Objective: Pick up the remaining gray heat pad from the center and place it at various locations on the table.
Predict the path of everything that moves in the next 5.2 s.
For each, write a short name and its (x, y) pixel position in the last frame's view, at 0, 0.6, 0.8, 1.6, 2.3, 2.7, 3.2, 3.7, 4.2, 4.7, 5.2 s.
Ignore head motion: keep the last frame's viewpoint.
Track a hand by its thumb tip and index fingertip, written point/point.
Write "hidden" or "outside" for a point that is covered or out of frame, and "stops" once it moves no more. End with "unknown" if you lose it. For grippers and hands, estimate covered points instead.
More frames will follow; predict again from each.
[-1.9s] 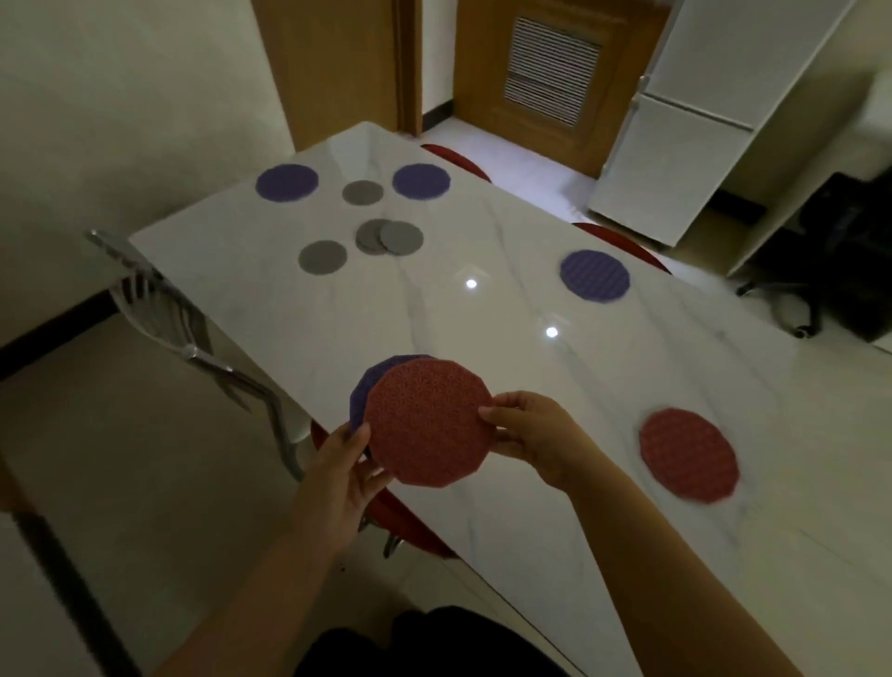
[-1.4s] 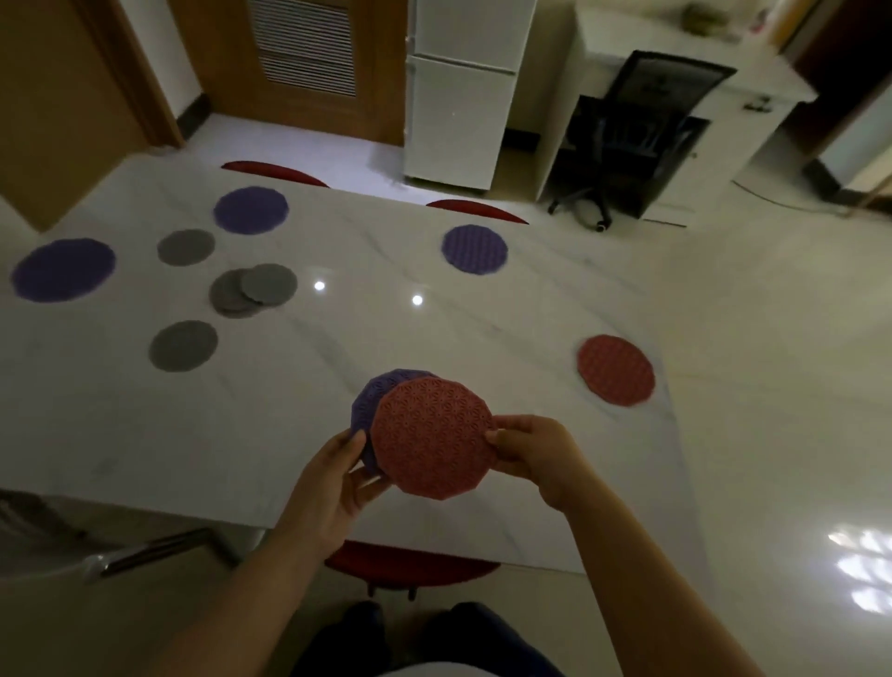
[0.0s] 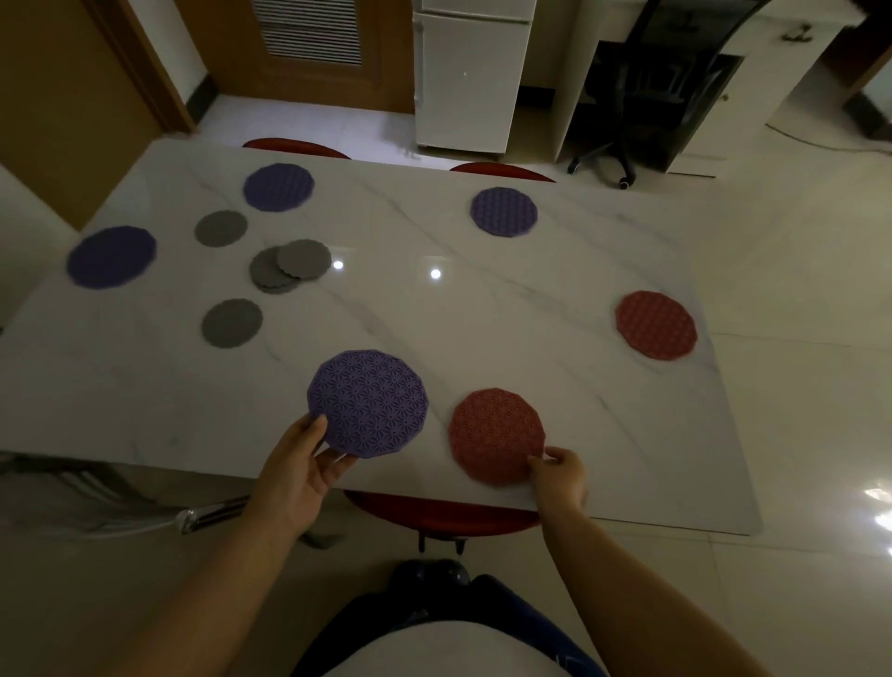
red polygonal placemat: (496, 436) (516, 428) stops
purple polygonal placemat: (367, 403) (364, 397) (327, 391) (191, 406) (201, 411) (202, 411) (208, 416) stops
gray scalloped heat pad: (231, 322) (231, 322) (231, 322) (231, 322) (231, 322) (231, 322) (231, 322) (229, 322) (244, 304) (243, 308) (206, 293)
left hand: (324, 416)/(335, 402) (314, 411)/(326, 398) (270, 395)/(282, 389) (116, 397)/(147, 398) (123, 412)/(145, 413) (125, 411)/(146, 410) (101, 365)/(123, 347) (163, 336)/(176, 319) (172, 314)/(192, 317) (208, 314)/(226, 310) (182, 310)/(187, 299)
right hand: (531, 456)/(544, 451) (445, 394)/(435, 398) (381, 388)/(376, 380) (214, 416)/(229, 405) (228, 423)/(244, 410) (233, 424)/(261, 407) (239, 342)/(259, 335) (228, 329)/(267, 292) (259, 295)/(264, 292) (264, 299)/(265, 294) (232, 241)/(238, 247)

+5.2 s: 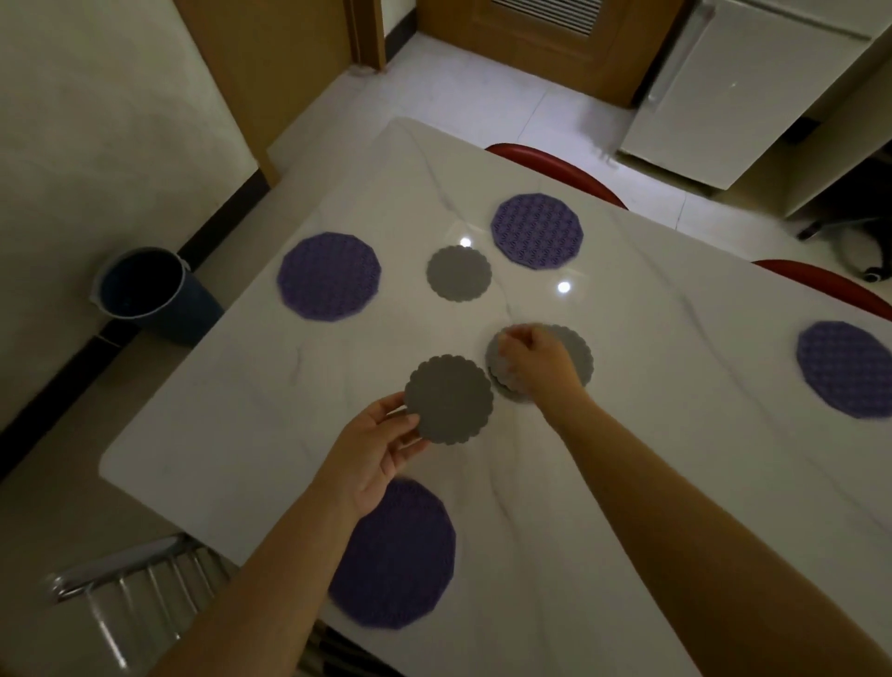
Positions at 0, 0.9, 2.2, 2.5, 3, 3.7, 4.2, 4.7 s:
gray scalloped heat pad: (449, 399) (423, 399) hidden hidden hidden hidden hidden hidden
gray scalloped heat pad: (459, 272) (489, 307) (497, 428) (492, 428) (489, 427) hidden hidden hidden
gray scalloped heat pad: (566, 353) hidden (555, 358) (554, 356) (555, 360) (509, 428) (476, 420) (466, 418)
gray scalloped heat pad: (502, 366) (502, 366) (502, 366) (502, 366) (502, 366) (502, 366) (517, 360) (519, 360)
left hand: (417, 418)/(421, 396) (397, 423)/(401, 399) (461, 445)/(470, 425) (457, 444)/(466, 424) (456, 442)/(465, 422) (469, 437)/(480, 422) (447, 438)/(452, 417) (437, 438)/(441, 415)
right hand: (499, 332)/(499, 337) (509, 306)/(523, 296) (578, 366)/(587, 350) (570, 359)/(591, 340) (575, 355)/(597, 339) (536, 429)/(538, 403) (531, 360)/(557, 337) (539, 358)/(557, 343)

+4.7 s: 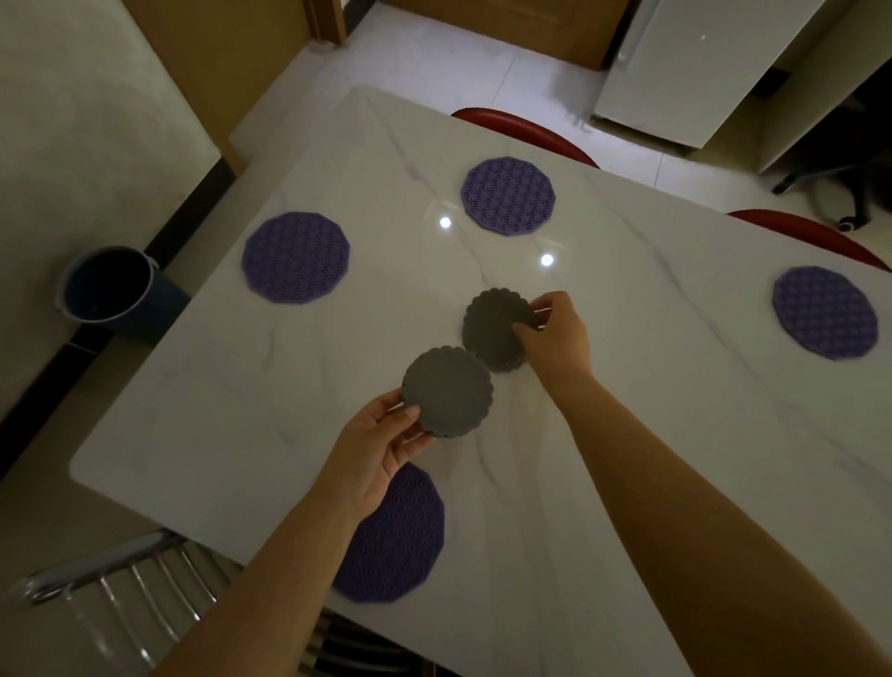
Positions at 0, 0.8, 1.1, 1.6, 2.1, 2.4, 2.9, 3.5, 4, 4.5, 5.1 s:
gray scalloped heat pad: (498, 328) (493, 402) (474, 395) (451, 391) (456, 393) (453, 391) (461, 394) hidden hidden hidden hidden
gray scalloped heat pad: hidden (501, 330) (501, 330) (494, 332) (499, 335) (505, 340) (514, 391) (509, 404) (459, 390) (446, 390) hidden
gray scalloped heat pad: hidden hidden hidden hidden hidden hidden (509, 331) (509, 331) (505, 332) (505, 334) (529, 440)
left hand: (416, 411)/(420, 389) (447, 409)/(462, 390) (447, 415)/(447, 387) (421, 413)/(421, 384) (425, 415)/(426, 386) (423, 414)/(424, 385) (458, 412)/(461, 384) (471, 412)/(481, 393) (434, 414)/(432, 387) (421, 415)/(421, 386) (487, 458)/(488, 423)
right hand: (517, 324)/(533, 308) (510, 396)/(529, 380) (503, 375)/(518, 361) (494, 342)/(513, 303) (496, 346)/(538, 306) (530, 333)/(537, 311) (558, 384)/(551, 367) (535, 391)/(550, 367) (518, 329)/(537, 300) (531, 326)/(540, 314) (564, 434)/(573, 428)

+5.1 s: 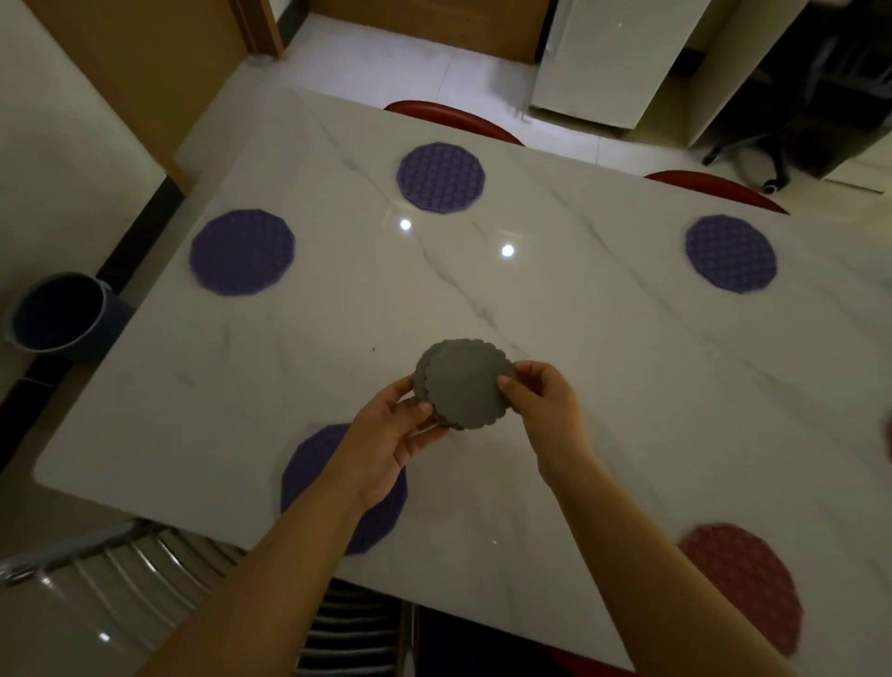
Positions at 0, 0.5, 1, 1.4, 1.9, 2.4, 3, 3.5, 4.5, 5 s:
gray scalloped heat pad: hidden hidden hidden (243, 489) (237, 512) (317, 542) outside outside (850, 642) (850, 642)
gray scalloped heat pad: (468, 382) (486, 434) (376, 494) (413, 468) (454, 523) (461, 517) stops
left hand: (431, 403)/(432, 375) (433, 439)/(450, 415) (313, 515)/(339, 468) (174, 528)/(190, 492) (155, 565)/(192, 507) (242, 587)/(275, 529) outside outside/(793, 669) outside outside
right hand: (501, 376)/(508, 369) (526, 424)/(531, 399) (427, 487)/(430, 479) (462, 478)/(468, 473) (487, 531)/(496, 522) (500, 563)/(495, 544) outside outside outside outside

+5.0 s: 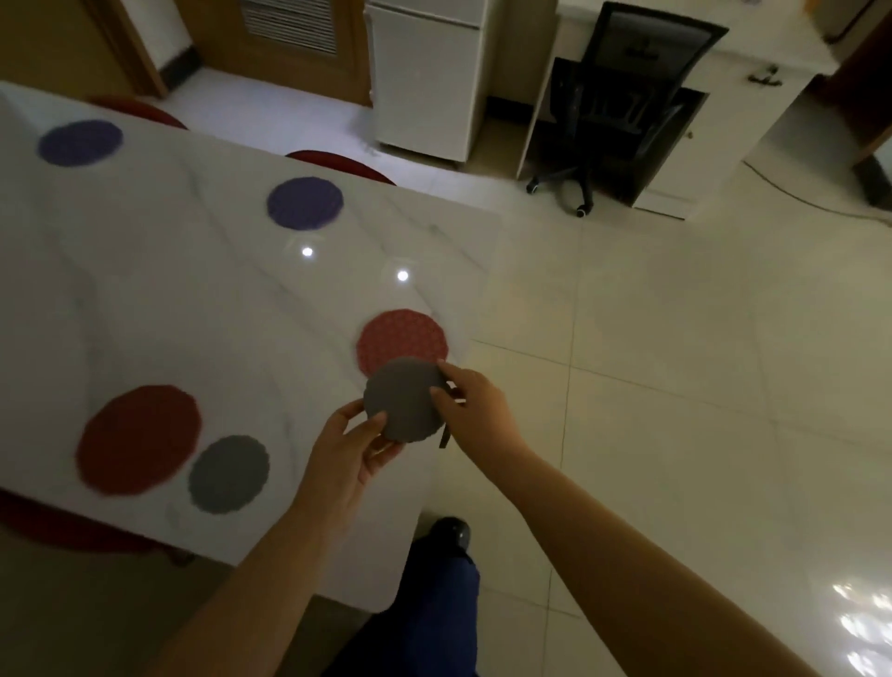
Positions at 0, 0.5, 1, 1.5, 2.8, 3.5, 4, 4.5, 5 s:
gray scalloped heat pad: hidden hidden hidden hidden hidden hidden (273, 143) (293, 140) (304, 131)
gray scalloped heat pad: hidden hidden (387, 312) (396, 347) (421, 151) (327, 107) (228, 143) (249, 192) (246, 194)
gray scalloped heat pad: (406, 399) (407, 318) (409, 262) (437, 288) stops
left hand: (385, 413)/(375, 398) (397, 323)/(386, 317) (385, 320)/(378, 318) (410, 359)/(394, 365) (430, 157)/(421, 161) (334, 112)/(331, 117) (292, 159)/(293, 158) (315, 146)/(319, 144) (324, 130)/(329, 138)
right hand: (434, 385)/(441, 356) (428, 290)/(422, 284) (428, 236)/(431, 240) (446, 261)/(444, 262) (431, 114)/(408, 117) (314, 71)/(314, 65) (211, 116)/(206, 121) (225, 170)/(220, 182) (220, 169)/(208, 185)

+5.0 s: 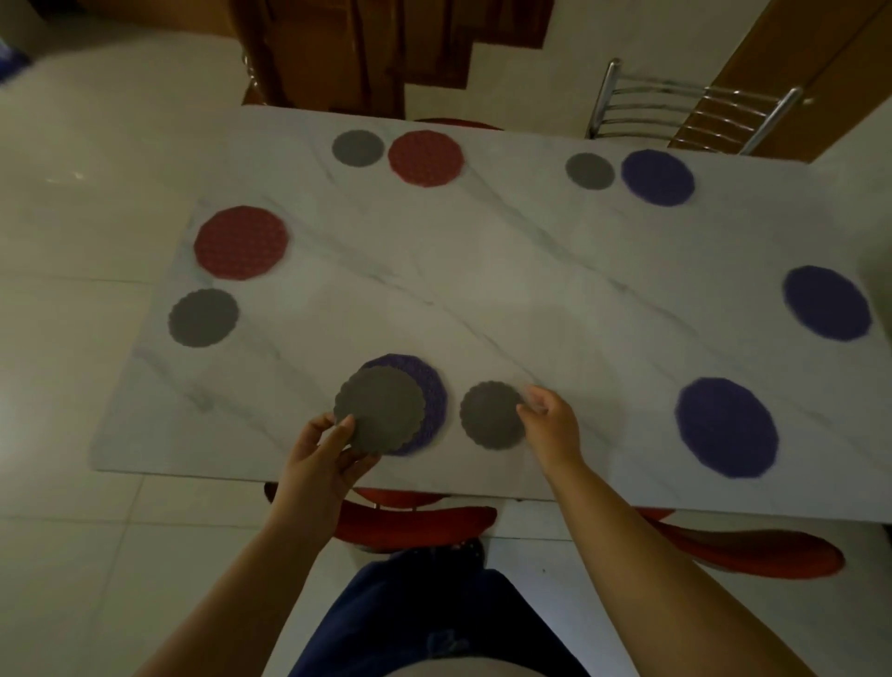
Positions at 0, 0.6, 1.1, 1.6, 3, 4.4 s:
gray scalloped heat pad: hidden hidden hidden (772, 433) (865, 365) (822, 232)
gray scalloped heat pad: (379, 409) (528, 421) (722, 447) (826, 425) (779, 436) (779, 436)
left hand: (349, 423)/(346, 424) (515, 422)/(510, 421) (739, 458)/(733, 458) (748, 445)/(755, 447) (838, 365)/(842, 364) (790, 249)/(777, 233)
right hand: (520, 404)/(528, 388) (582, 420)/(584, 395) (809, 447)/(810, 435) outside outside/(889, 364) (850, 238)/(843, 242)

